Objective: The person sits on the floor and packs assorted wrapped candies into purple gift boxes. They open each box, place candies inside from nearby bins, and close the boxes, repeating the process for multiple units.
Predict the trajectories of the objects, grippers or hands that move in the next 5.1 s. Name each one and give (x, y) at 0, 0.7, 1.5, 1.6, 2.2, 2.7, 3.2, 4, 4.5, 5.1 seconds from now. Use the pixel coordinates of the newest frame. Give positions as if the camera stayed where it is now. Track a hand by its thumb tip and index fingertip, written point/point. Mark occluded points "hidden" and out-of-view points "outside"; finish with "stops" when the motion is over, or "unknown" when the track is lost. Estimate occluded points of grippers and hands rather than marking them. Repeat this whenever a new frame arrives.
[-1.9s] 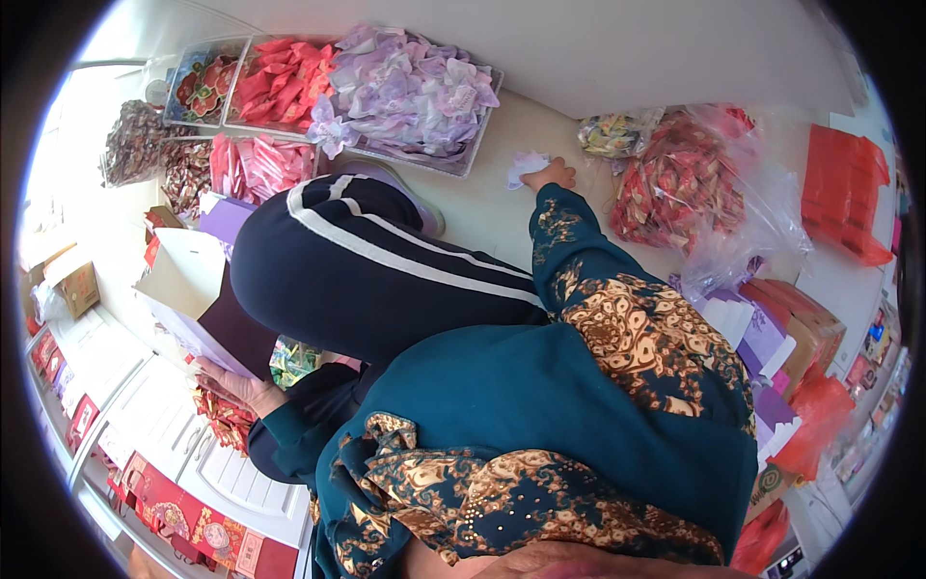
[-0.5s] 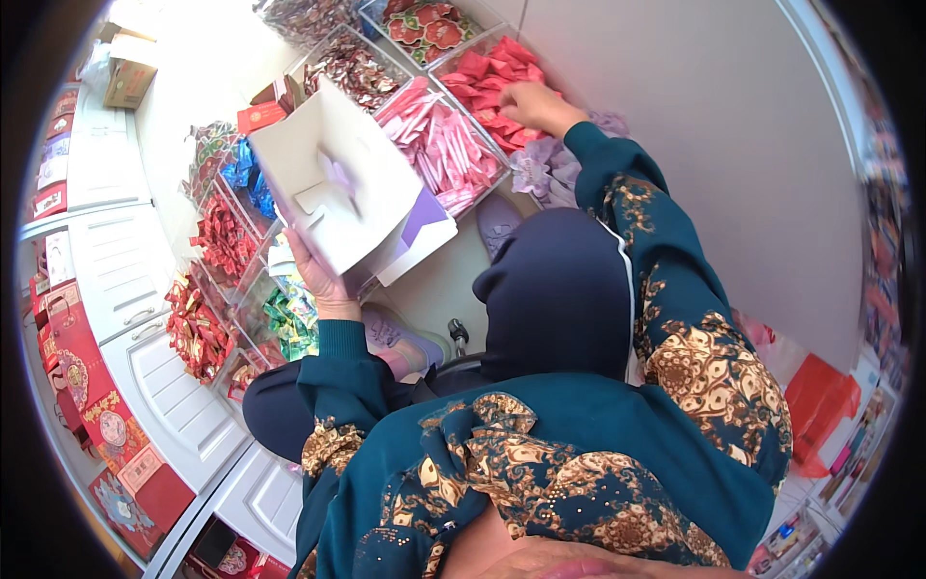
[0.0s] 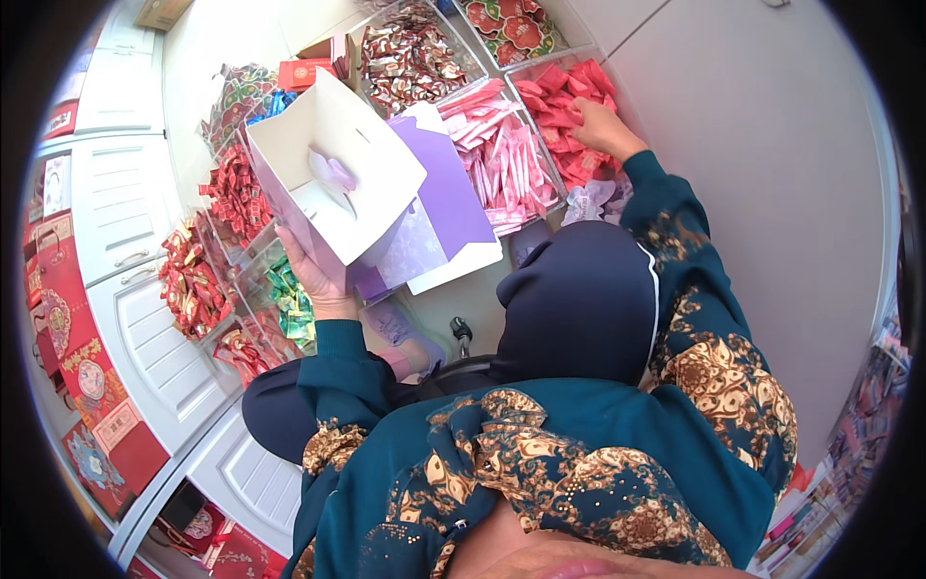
open purple gift box: (333, 177) (369, 173) (316, 209) (328, 188) (362, 177) (339, 172) (315, 170) (203, 267) (296, 321) (284, 383)
coral red candy packet: hidden (540, 84) (353, 220) (352, 209) (375, 219) hidden hidden hidden hidden hidden
red fruit-shaped packet with green leaves: hidden hidden (556, 14) (553, 17) (343, 137) (357, 203) (341, 208) (318, 195) hidden hidden
brown and silver wrapped candy: hidden hidden hidden hidden hidden (443, 36) (300, 184) hidden hidden hidden
left hand: (276, 235)/(303, 199) (297, 220)/(320, 193) (337, 240)/(363, 238) (369, 279)/(359, 299) (283, 225)/(311, 193) (274, 234)/(298, 200) (263, 233)/(284, 189) (198, 292)/(215, 235) (222, 327)/(239, 271) (217, 394)/(223, 347)
right hand: (573, 124)/(569, 115) (524, 105)/(518, 88) (554, 46)/(554, 40) (563, 32)/(565, 31) (380, 9)/(376, 8) (446, 38)/(448, 36) (237, 79)/(235, 57) (180, 258)/(141, 286) (268, 341)/(236, 308) (281, 341)/(255, 323)

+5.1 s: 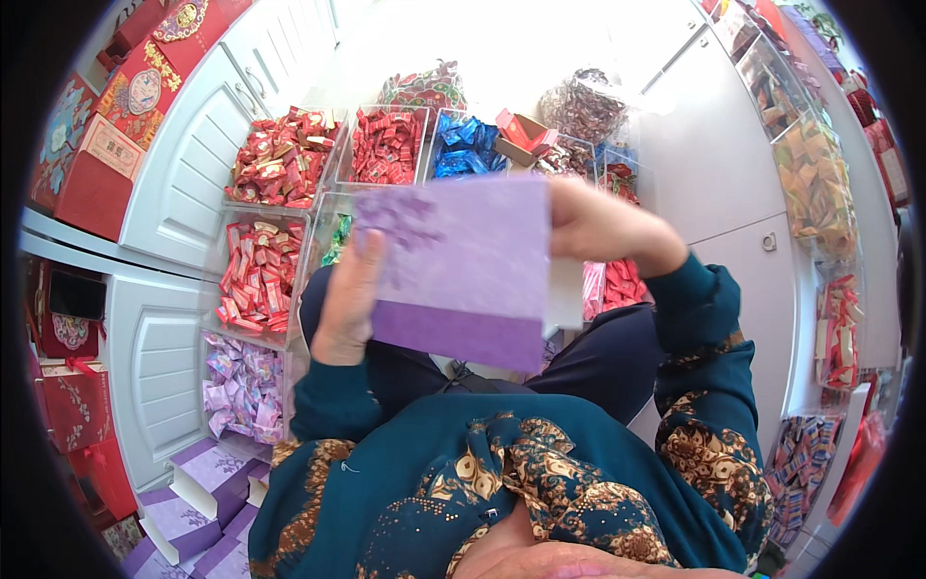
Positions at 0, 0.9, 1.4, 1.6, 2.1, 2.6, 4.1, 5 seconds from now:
open purple gift box: (463, 269) (381, 206) (381, 211) (389, 215) (349, 214) (346, 222) (522, 260) (559, 259)
red fruit-shaped packet with green leaves: hidden (376, 215) (378, 205) (390, 205) (346, 225) (337, 230) hidden hidden
brown and silver wrapped candy: hidden (362, 243) (351, 249) (347, 252) (337, 259) (334, 262) hidden hidden
flat red rectangular packet: hidden (513, 125) (515, 103) (431, 141) (365, 225) (362, 230) hidden hidden
left hand: (375, 228)/(389, 210) (333, 216)/(364, 210) (328, 223)/(353, 218) (332, 223)/(358, 219) (304, 236)/(331, 224) (291, 248)/(313, 235) (378, 244)/(383, 239) (393, 168)/(389, 166)
right hand: (532, 239)/(505, 218) (513, 140)/(521, 120) (516, 88)/(523, 88) (448, 122)/(443, 112) (472, 182)/(469, 184) (430, 228)/(432, 208) (477, 235)/(441, 255) (523, 217)/(482, 229)

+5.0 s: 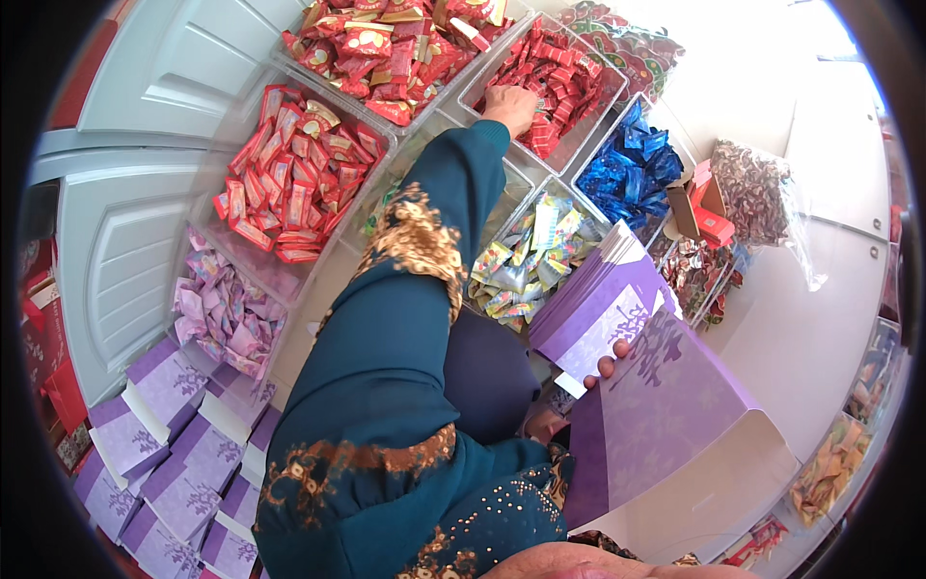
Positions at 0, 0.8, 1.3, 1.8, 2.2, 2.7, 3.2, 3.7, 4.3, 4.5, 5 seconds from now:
open purple gift box: (673, 441) (668, 475) (666, 421) (576, 343) (640, 374) (673, 415) (666, 407) (639, 414) (583, 413) (572, 427) (653, 569)
blue foil candy: hidden hidden hidden (610, 315) (636, 331) (637, 346) (638, 363) (638, 380) (619, 384) (607, 407) hidden
green wrapped candy: hidden (357, 182) (264, 197) (498, 446) hidden hidden hidden (629, 423) hidden hidden hidden
red and gold snack packet: hidden (339, 169) (294, 181) (542, 482) (591, 388) (594, 396) (597, 403) (600, 412) (565, 427) (561, 438) hidden
lilac rectangular candy packet: hidden hidden hidden hidden hidden hidden (225, 283) (184, 290) (445, 516) (530, 548) (648, 568)
left hand: (534, 112)/(529, 105) (358, 196)/(355, 172) (290, 180)/(288, 175) (529, 496)/(549, 388) (232, 373)/(203, 284) (266, 295)/(257, 277) (244, 304)/(244, 292) (160, 288)/(132, 256) (600, 554)/(671, 531) (600, 538)/(645, 507) (662, 546)/(660, 549)
right hand: (670, 349)/(626, 334) (651, 363)/(603, 339) (658, 389)/(622, 356) (618, 381)/(595, 335) (631, 384)/(592, 350) (638, 400)/(601, 384) (630, 393)/(598, 372) (648, 436)/(632, 382) (630, 433)/(607, 399) (632, 441)/(600, 413) outside

